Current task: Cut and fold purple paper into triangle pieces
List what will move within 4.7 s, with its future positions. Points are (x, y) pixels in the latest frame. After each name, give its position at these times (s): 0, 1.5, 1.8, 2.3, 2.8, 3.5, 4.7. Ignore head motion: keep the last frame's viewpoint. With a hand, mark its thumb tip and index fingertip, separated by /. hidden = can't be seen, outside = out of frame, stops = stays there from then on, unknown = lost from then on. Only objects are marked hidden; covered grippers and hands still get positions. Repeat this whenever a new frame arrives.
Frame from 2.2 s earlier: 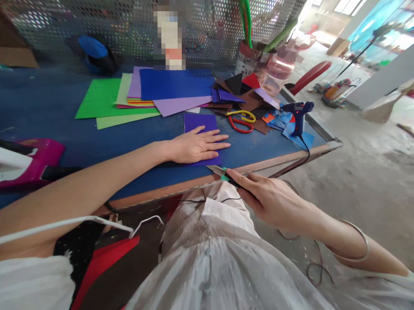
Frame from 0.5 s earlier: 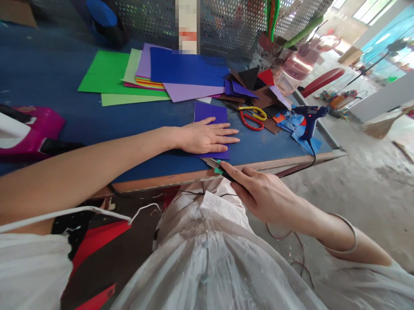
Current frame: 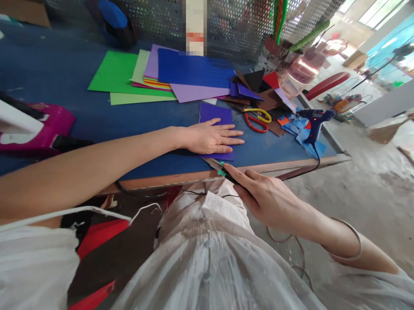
purple paper sheet: (216, 127) hidden (215, 127) (215, 127) (215, 130) (211, 132) (211, 134)
green and black utility knife: (232, 177) (226, 175) (221, 174) (267, 159) (274, 124) (279, 118) (279, 118)
right hand: (237, 184)/(223, 163) (235, 185)/(221, 165) (233, 185)/(217, 165) (269, 170)/(257, 144) (267, 130)/(270, 118) (216, 144)/(217, 135) (216, 120)/(219, 110)

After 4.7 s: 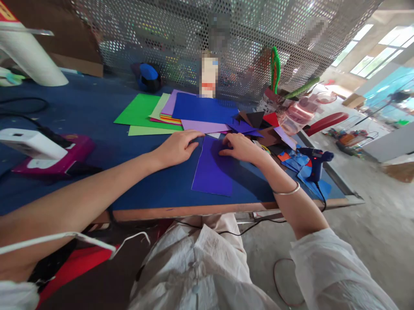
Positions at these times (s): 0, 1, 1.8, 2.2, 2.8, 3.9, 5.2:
purple paper sheet: (213, 165) (208, 166) (207, 166) (213, 165) (214, 169) (212, 182) (204, 181)
left hand: (197, 143)/(205, 136) (198, 142)/(206, 135) (198, 143)/(206, 135) (215, 199)/(219, 165) (213, 220)/(215, 185) (193, 218)/(206, 212) (172, 216)/(179, 200)
right hand: (220, 153)/(223, 144) (219, 151)/(222, 143) (216, 150)/(216, 141) (222, 159)/(216, 150) (216, 216)/(218, 176) (212, 217)/(203, 193) (204, 181)/(212, 189)

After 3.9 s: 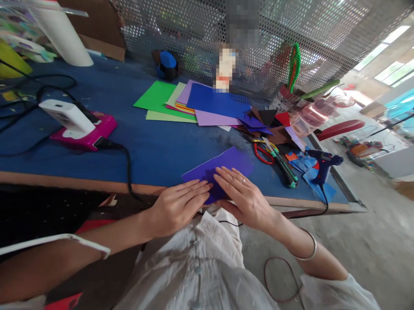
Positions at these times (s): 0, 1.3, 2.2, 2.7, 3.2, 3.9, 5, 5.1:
left hand: (200, 199)/(212, 195) (180, 195)/(189, 182) (207, 218)/(211, 188) (211, 220)/(214, 188) (208, 213)/(215, 189) (211, 213)/(213, 187) (214, 209)/(215, 188) (215, 208)/(215, 188)
right hand: (217, 201)/(210, 179) (213, 168)/(219, 176) (214, 168)/(219, 175) (216, 169)/(219, 175) (217, 170)/(219, 174) (215, 168)/(218, 174) stops

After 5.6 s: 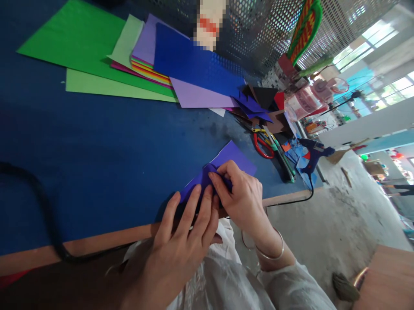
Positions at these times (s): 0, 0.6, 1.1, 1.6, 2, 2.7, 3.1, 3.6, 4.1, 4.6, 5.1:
purple paper sheet: (218, 170) (218, 169) (217, 171) (218, 170) (217, 171) (228, 173) (227, 173) (225, 173) (226, 175) (226, 176) (232, 178)
left hand: (220, 228)/(215, 200) (219, 226)/(216, 197) (222, 227)/(217, 198) (218, 226)/(215, 198) (213, 226)/(213, 198) (220, 222)/(215, 196) (213, 221)/(212, 194) (218, 223)/(213, 196) (210, 227)/(208, 201) (197, 237)/(193, 203) (199, 269)/(190, 218)
right hand: (211, 173)/(216, 179) (212, 172)/(217, 179) (212, 173)/(219, 170) (214, 184)/(232, 159) (222, 182)/(239, 160) (239, 214)/(222, 197) (217, 224)/(207, 199) (222, 217)/(216, 198) (223, 213)/(218, 199) (224, 212)/(218, 198) (222, 210)/(218, 197)

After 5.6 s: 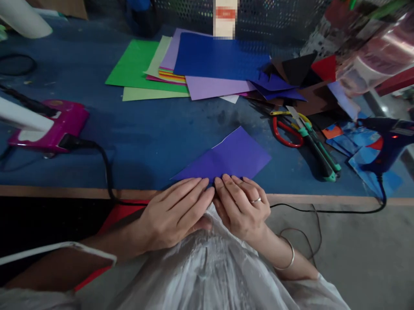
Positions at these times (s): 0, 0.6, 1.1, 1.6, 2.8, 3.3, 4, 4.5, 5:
purple paper sheet: (226, 159) (228, 158) (225, 164) (222, 153) (204, 73) (226, 58) (234, 61) (247, 63) (212, 10)
left hand: (214, 221)/(212, 191) (204, 208)/(193, 187) (196, 174)/(192, 165) (222, 158)/(228, 124) (211, 81)/(210, 76) (229, 117)/(219, 122) (226, 122)/(217, 128) (221, 128)/(214, 135) (200, 99)/(195, 112)
right hand: (215, 194)/(214, 181) (216, 198)/(214, 182) (242, 184)/(240, 168) (231, 160)/(238, 127) (219, 93)/(225, 97) (228, 86)/(239, 101) (214, 103)/(224, 119) (211, 110)/(222, 125) (333, 2)/(317, 73)

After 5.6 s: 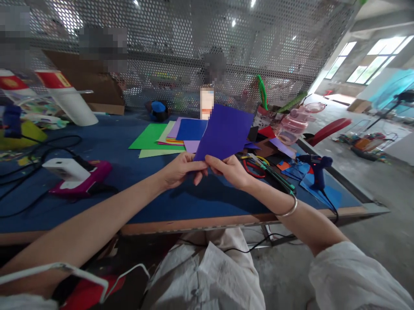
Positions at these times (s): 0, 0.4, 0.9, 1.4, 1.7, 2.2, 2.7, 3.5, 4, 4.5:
purple paper sheet: (224, 134) (231, 126) (233, 123) (235, 140) (222, 130) (232, 131) (225, 139) (208, 135) (208, 138) (209, 139)
left hand: (213, 167)/(206, 176) (213, 160)/(195, 177) (203, 144)/(198, 166) (206, 151)/(197, 166) (200, 145)/(193, 157) (203, 144)/(190, 165) (205, 160)/(206, 148) (206, 154)/(205, 147) (201, 148)/(198, 146) (202, 151)/(199, 148)
right hand: (205, 155)/(218, 173) (211, 147)/(226, 165) (217, 146)/(226, 164) (205, 167)/(209, 172) (208, 157)/(210, 168) (217, 143)/(221, 159) (211, 150)/(216, 164) (214, 148)/(217, 151) (215, 149)/(217, 152) (217, 149)/(221, 154)

